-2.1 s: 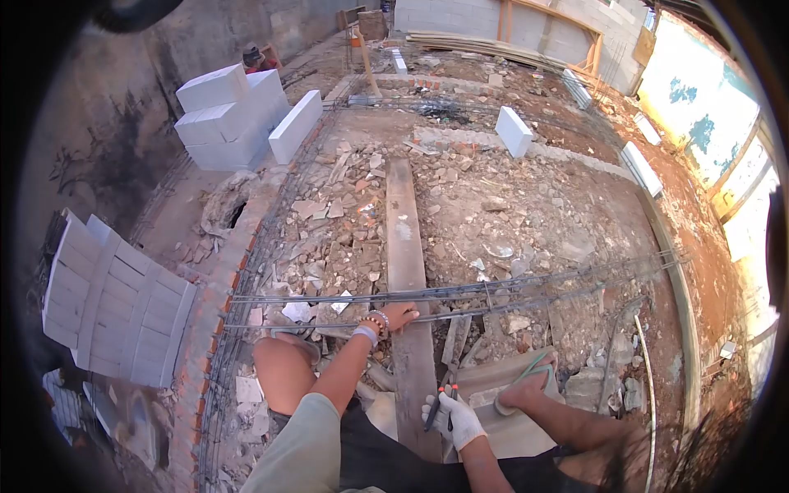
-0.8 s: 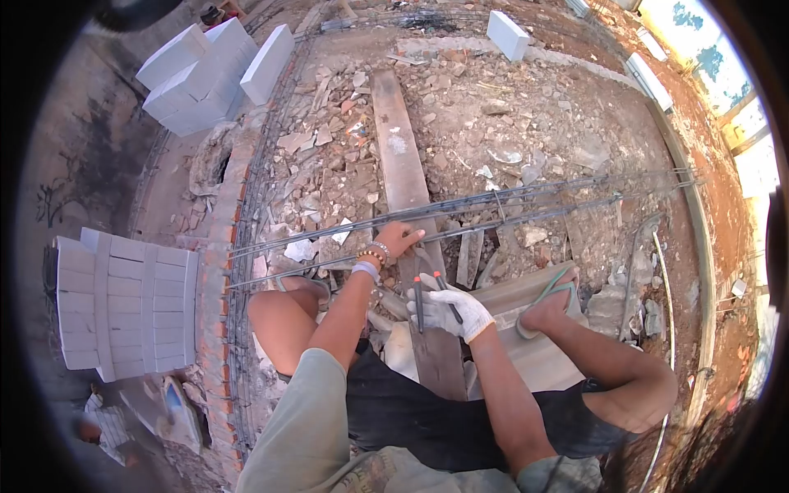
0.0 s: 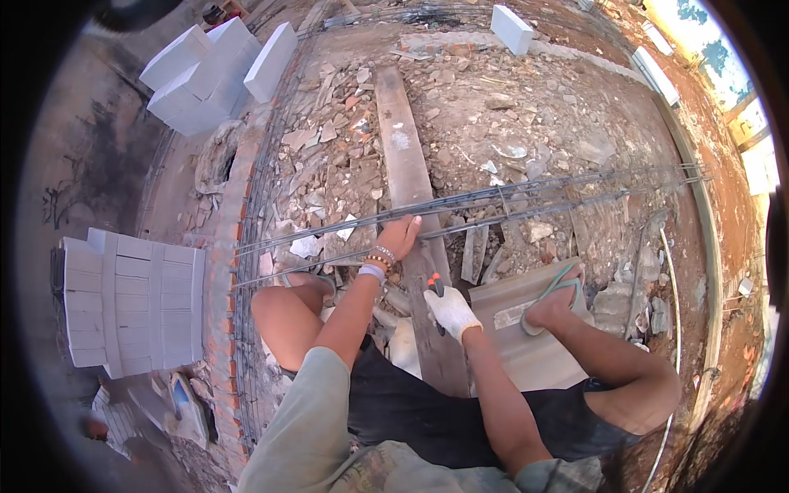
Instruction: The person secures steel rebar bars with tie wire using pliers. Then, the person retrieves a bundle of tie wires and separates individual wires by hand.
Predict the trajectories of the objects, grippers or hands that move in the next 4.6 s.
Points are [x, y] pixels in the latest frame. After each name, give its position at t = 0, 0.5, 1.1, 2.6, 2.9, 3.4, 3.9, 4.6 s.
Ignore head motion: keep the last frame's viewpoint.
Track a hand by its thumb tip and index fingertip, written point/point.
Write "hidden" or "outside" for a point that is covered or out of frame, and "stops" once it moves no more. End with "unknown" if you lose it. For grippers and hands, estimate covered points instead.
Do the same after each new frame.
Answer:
pliers with orange-banded dark handles: [435, 290] [480, 297] [516, 303] [439, 334] stops
left hand: [418, 219]/[410, 223] [420, 240]/[410, 234] [411, 225]/[408, 224] [418, 288]/[407, 253] [395, 374]/[368, 333] [455, 389]/[421, 333] [306, 376]/[247, 353] [304, 246]/[294, 242]
right hand: [426, 296]/[424, 301] [450, 318]/[446, 320] [488, 319]/[484, 319] [451, 406]/[458, 372] [494, 479]/[484, 451] outside [505, 416]/[471, 383] [414, 121]/[410, 122]

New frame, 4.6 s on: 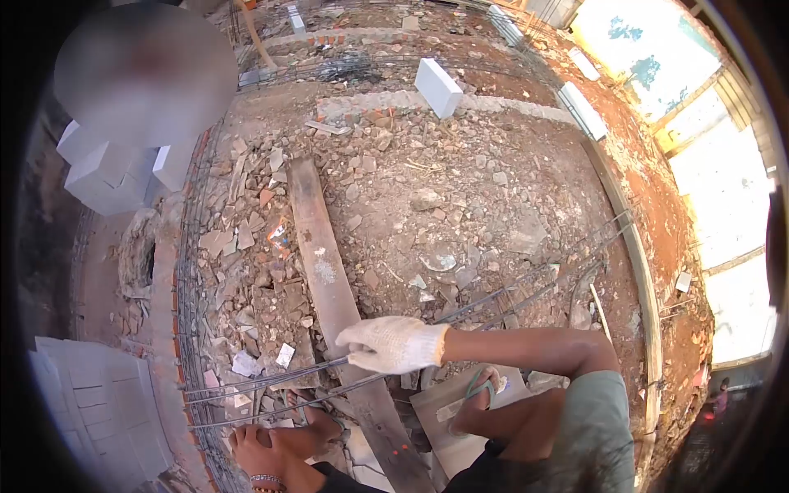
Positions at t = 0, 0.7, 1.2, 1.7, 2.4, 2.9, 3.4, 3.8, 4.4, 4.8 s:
right hand: [356, 359]/[349, 344] outside [171, 305]/[208, 301] unknown

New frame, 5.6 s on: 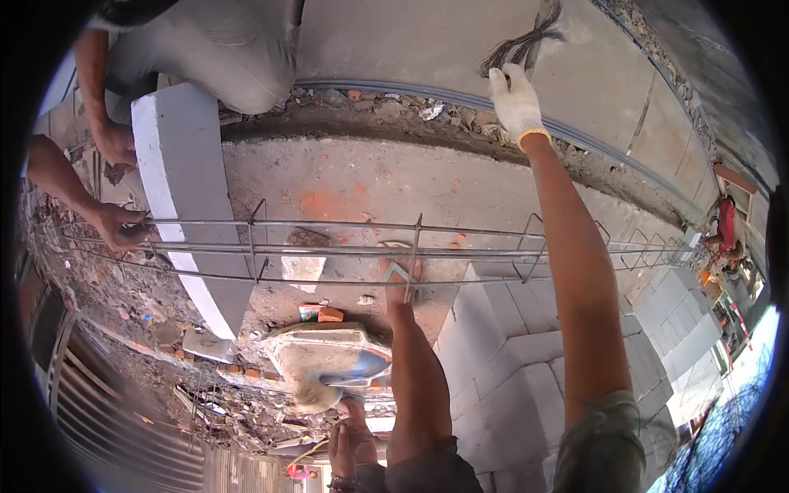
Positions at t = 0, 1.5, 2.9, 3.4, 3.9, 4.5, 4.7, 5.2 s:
thick folded bundle of tie wire: [523, 43] outside outside outside outside [302, 479] [278, 477] hidden

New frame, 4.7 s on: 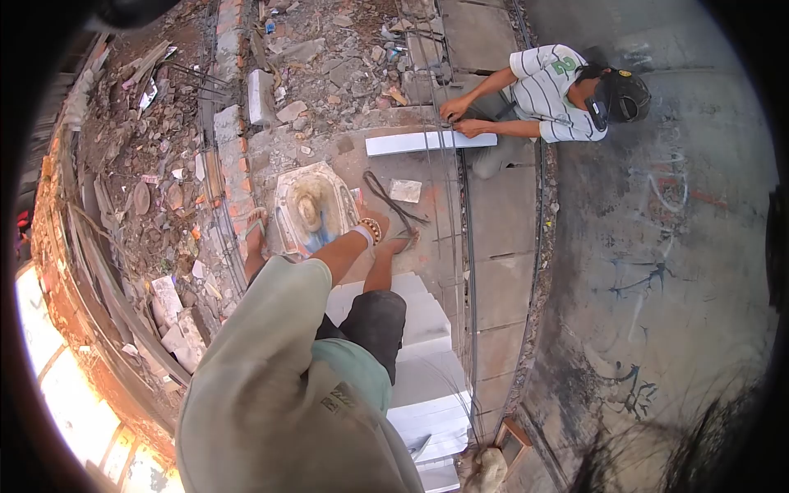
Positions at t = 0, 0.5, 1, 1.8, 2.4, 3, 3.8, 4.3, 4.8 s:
thin bunch of tie wire strands: [472, 422] [307, 336] [118, 339] [112, 416] [130, 428] [165, 457] [169, 461] [175, 439] [191, 409]
left hand: [382, 230]/[382, 222] [271, 332]/[297, 339] [112, 333]/[124, 328] [128, 414]/[124, 415] [149, 435]/[143, 434] [192, 473]/[186, 471] [208, 484]/[202, 480] [208, 447]/[203, 443] [222, 413]/[216, 407]
right hand: [483, 440]/[473, 450] [326, 364]/[337, 365] [120, 355]/[122, 349] [100, 421]/[98, 419] [93, 394]/[92, 390] [125, 426]/[123, 421] [142, 444]/[139, 436] [158, 440]/[157, 436] [173, 411]/[174, 408]

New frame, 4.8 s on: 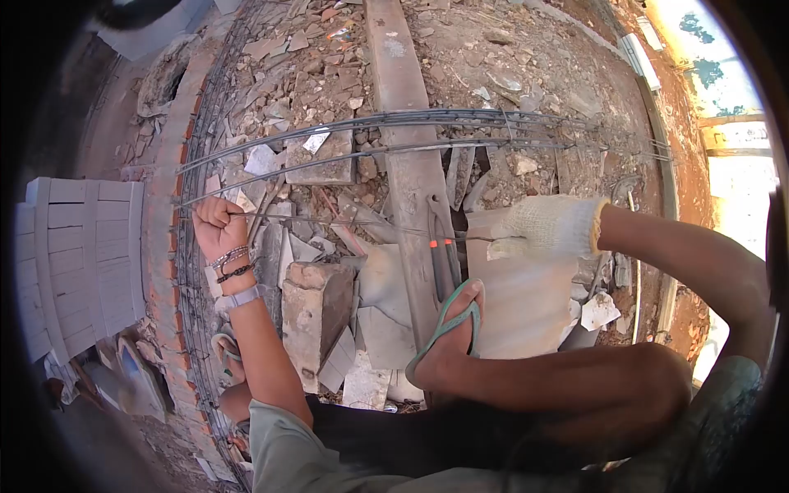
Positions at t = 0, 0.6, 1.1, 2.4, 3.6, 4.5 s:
thin bunch of tie wire strands: [357, 224] [478, 349] [541, 380] [396, 111] [670, 262] [637, 223]
left hand: [191, 198]/[204, 222] [286, 341]/[312, 377] [456, 385]/[465, 413] [260, 123]/[300, 136] [565, 98]/[655, 168] [637, 170]/[670, 170]
right hand: [500, 251]/[504, 240] [573, 347]/[561, 321] [596, 372]/[589, 350] [445, 115]/[415, 101] [693, 280]/[685, 258] [662, 247]/[636, 245]

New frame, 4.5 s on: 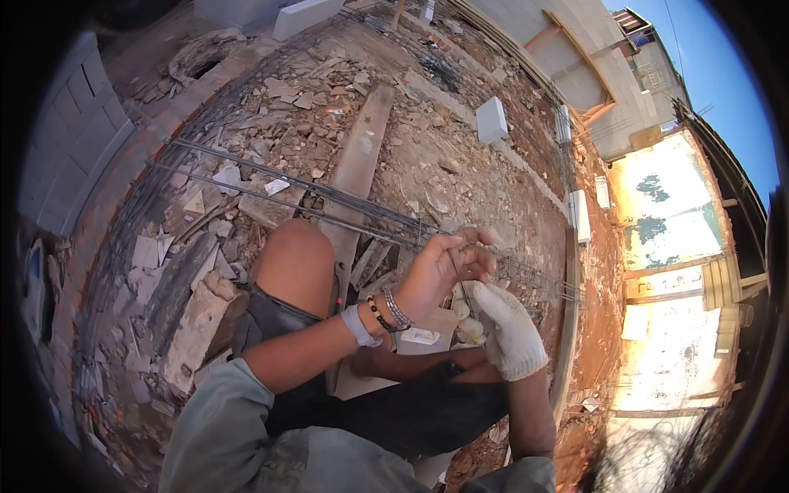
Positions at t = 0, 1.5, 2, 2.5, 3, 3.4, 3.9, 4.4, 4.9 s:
thin bunch of tie wire strands: [459, 274] [443, 271] [435, 267] [430, 270] [434, 264] [431, 258] [430, 245] [413, 282] [392, 282]
left hand: [457, 237]/[490, 245] [444, 233]/[473, 248] [440, 243]/[469, 242] [437, 243]/[462, 242] [438, 218]/[461, 252] [425, 218]/[458, 232] [418, 212]/[450, 233] [376, 183]/[375, 207] [365, 177]/[364, 206]
right hand: [479, 293]/[462, 293] [452, 277]/[437, 274] [443, 275]/[429, 269] [435, 276]/[421, 278] [442, 282]/[427, 277] [439, 284]/[423, 282] [444, 251]/[429, 251] [447, 333]/[435, 327] [406, 339]/[394, 338]

